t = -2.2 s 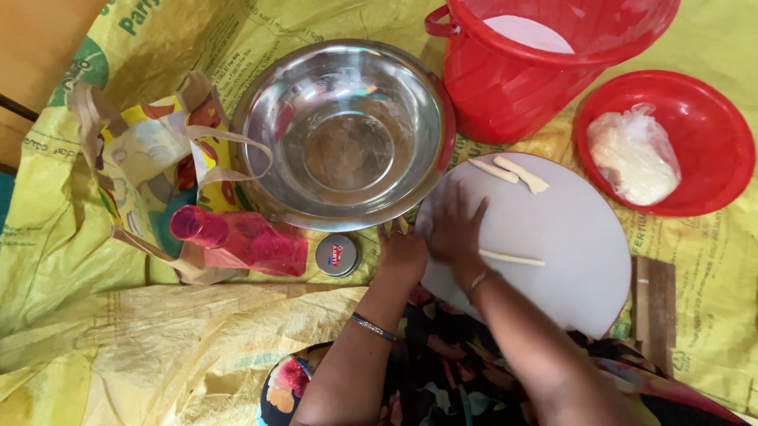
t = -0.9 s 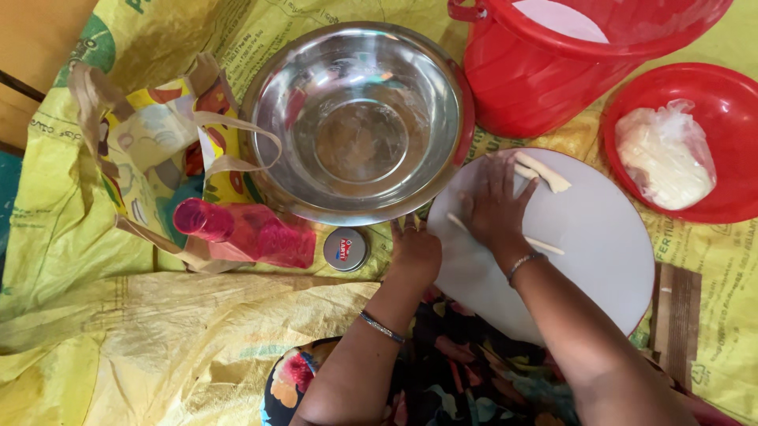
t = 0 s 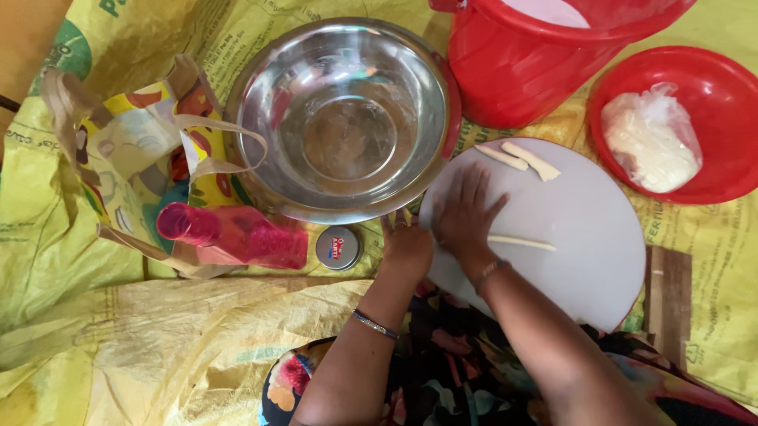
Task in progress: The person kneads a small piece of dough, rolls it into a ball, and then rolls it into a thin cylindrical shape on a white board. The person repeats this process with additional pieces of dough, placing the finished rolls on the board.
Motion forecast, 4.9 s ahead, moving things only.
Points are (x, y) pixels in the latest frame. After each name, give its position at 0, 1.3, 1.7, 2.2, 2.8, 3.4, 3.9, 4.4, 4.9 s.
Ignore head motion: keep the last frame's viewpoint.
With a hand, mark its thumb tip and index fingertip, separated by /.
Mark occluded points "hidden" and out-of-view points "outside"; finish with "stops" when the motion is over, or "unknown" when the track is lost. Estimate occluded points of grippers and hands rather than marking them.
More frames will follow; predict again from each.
long thin dough rope: (494, 239) (492, 230) (488, 237) (502, 280) (503, 272) (523, 323) outside stops
left hand: (420, 243)/(416, 236) (418, 243)/(417, 234) (417, 243)/(415, 234) (435, 277)/(432, 255) (505, 375)/(486, 335) (505, 328)/(481, 306) (533, 281)/(530, 259) (527, 268)/(523, 252) (548, 277)/(543, 262)
right hand: (437, 198)/(466, 169) (503, 188)/(547, 171) (494, 202)/(528, 175) (532, 251)/(557, 222) (603, 259)/(605, 246) (549, 277)/(551, 269) (532, 265)/(525, 263) (550, 262)/(540, 255) (559, 261)/(550, 253)

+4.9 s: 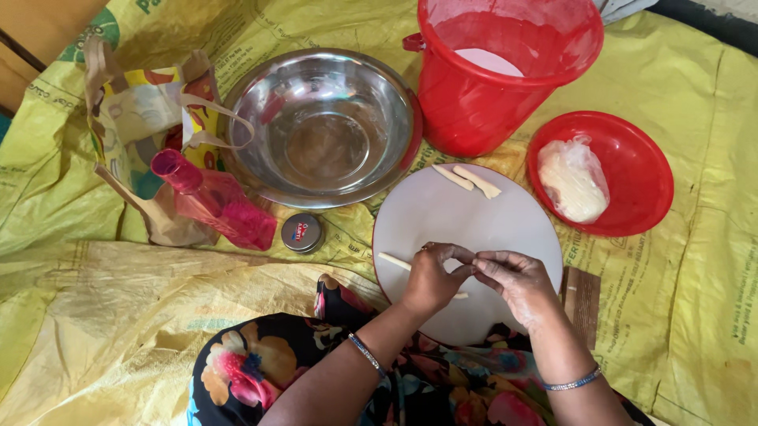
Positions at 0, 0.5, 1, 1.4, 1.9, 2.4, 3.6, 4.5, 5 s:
small dough ball: (474, 263) (475, 255) (480, 259) (475, 264) (474, 262) hidden hidden (448, 268) (483, 258)
left hand: (474, 268)/(471, 256) (474, 261)/(472, 254) (466, 256)/(480, 267) (469, 257)/(484, 265) (454, 236)/(484, 256) (390, 214)/(456, 201) (387, 215)/(458, 199) (399, 214)/(457, 208) (475, 263)/(484, 257)
right hand: (486, 262)/(482, 257) (488, 264)/(484, 255) (479, 268)/(476, 254) (471, 274)/(470, 251) (468, 271)/(471, 254) (436, 305)/(432, 257) (447, 313)/(435, 258) (447, 277)/(450, 262) (484, 268)/(518, 244)

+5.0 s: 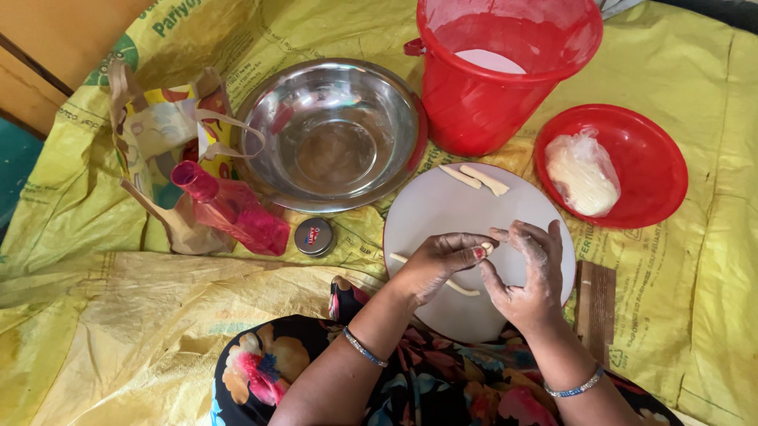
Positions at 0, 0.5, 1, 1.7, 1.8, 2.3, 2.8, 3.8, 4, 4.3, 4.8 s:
long thin dough rope: (450, 283) (450, 283) (450, 283) (424, 267) (422, 264) (409, 254) stops
small dough ball: (487, 247) (482, 249) hidden hidden hidden (476, 252) (471, 253) (474, 246) (475, 247) (487, 242) (481, 230)
short dough piece: hidden hidden hidden (471, 283) (470, 278) (482, 252) hidden hidden hidden hidden hidden
left hand: (479, 253)/(488, 247) (479, 249)/(482, 238) (459, 254)/(455, 242) (454, 278)/(453, 264) (457, 274)/(456, 255) (470, 256)/(469, 251) (471, 252)/(469, 249) (471, 253)/(470, 240) (475, 255)/(475, 240) (482, 250)/(486, 236) (475, 235)/(483, 231)
right hand: (487, 256)/(516, 229) (488, 261)/(507, 222) (476, 285)/(478, 269) (467, 281)/(465, 282) (473, 271)/(468, 269) (486, 258)/(479, 247) (475, 261)/(476, 248) (484, 246)/(477, 246) (486, 248)/(481, 244) (499, 246)/(498, 236) (486, 247)/(489, 237)

